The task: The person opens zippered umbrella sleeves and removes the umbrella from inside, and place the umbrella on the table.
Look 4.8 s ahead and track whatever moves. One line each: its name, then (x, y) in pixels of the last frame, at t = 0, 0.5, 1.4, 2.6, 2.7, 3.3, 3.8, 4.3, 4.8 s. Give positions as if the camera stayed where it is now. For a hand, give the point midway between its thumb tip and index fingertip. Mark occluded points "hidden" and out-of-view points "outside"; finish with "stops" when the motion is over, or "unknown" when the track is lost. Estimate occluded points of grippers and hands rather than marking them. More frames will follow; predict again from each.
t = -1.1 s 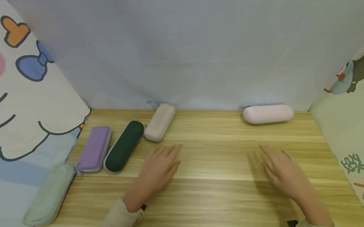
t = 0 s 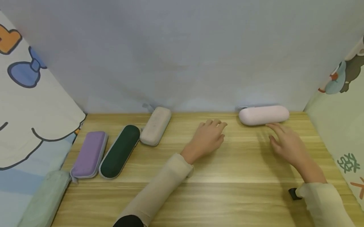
pale pink zippered umbrella case: (264, 115) (264, 115) (261, 116) (235, 130) (231, 132) (216, 140) (208, 145) (205, 148) (206, 148)
left hand: (220, 128) (232, 122) (244, 117) (218, 132) (216, 133) (201, 141) (192, 145) (181, 138) (186, 135)
right hand: (261, 130) (264, 122) (262, 116) (237, 129) (235, 131) (221, 139) (213, 144) (210, 146) (210, 147)

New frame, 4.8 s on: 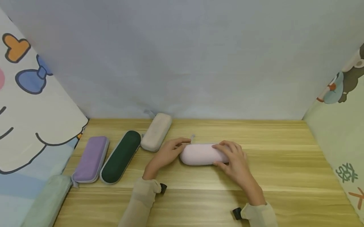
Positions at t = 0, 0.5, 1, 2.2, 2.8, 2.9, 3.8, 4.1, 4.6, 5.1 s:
pale pink zippered umbrella case: (205, 154) (204, 154) (203, 155) (200, 158) stops
left hand: (186, 141) (184, 142) (183, 144) (182, 145) (177, 147) (176, 148) (172, 153) stops

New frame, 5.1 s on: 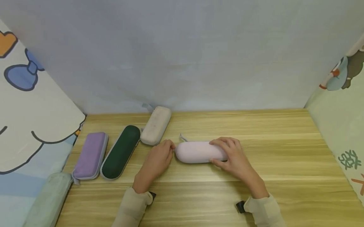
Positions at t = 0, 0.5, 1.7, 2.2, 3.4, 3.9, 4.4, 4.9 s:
left hand: (171, 147) (171, 149) (174, 162) (172, 144) (172, 151) (177, 157) (181, 160) (190, 161)

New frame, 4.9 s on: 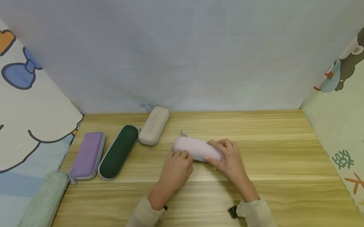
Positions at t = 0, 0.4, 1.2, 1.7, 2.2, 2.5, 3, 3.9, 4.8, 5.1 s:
pale pink zippered umbrella case: (198, 149) (198, 150) (199, 154) (198, 155) (198, 156) (199, 159) (204, 159) (204, 158) (203, 153) (203, 153)
left hand: (187, 161) (187, 160) (186, 163) (194, 168) (197, 172) (194, 175) (192, 173) (188, 168) (188, 173) (187, 174)
right hand: (203, 149) (203, 150) (204, 154) (203, 155) (203, 154) (204, 153) (198, 150) (197, 168) (195, 163) (194, 162)

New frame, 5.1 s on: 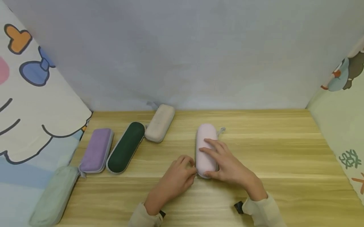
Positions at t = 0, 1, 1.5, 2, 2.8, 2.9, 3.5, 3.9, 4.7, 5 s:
left hand: (192, 171) (193, 172) (185, 170) (182, 165) (176, 151) (176, 150) (177, 146) (177, 147) (176, 149) (177, 155)
right hand: (198, 159) (197, 157) (201, 155) (201, 154) (198, 148) (198, 147) (213, 144) stops

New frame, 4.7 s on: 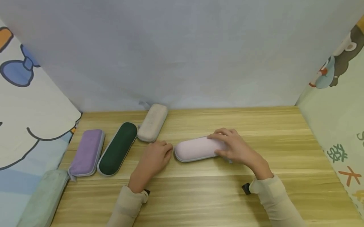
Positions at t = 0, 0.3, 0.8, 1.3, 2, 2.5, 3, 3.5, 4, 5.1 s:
left hand: (170, 149) (170, 154) (175, 160) (178, 161) (176, 158) (182, 159) (186, 158) (191, 158) (197, 158) (204, 158)

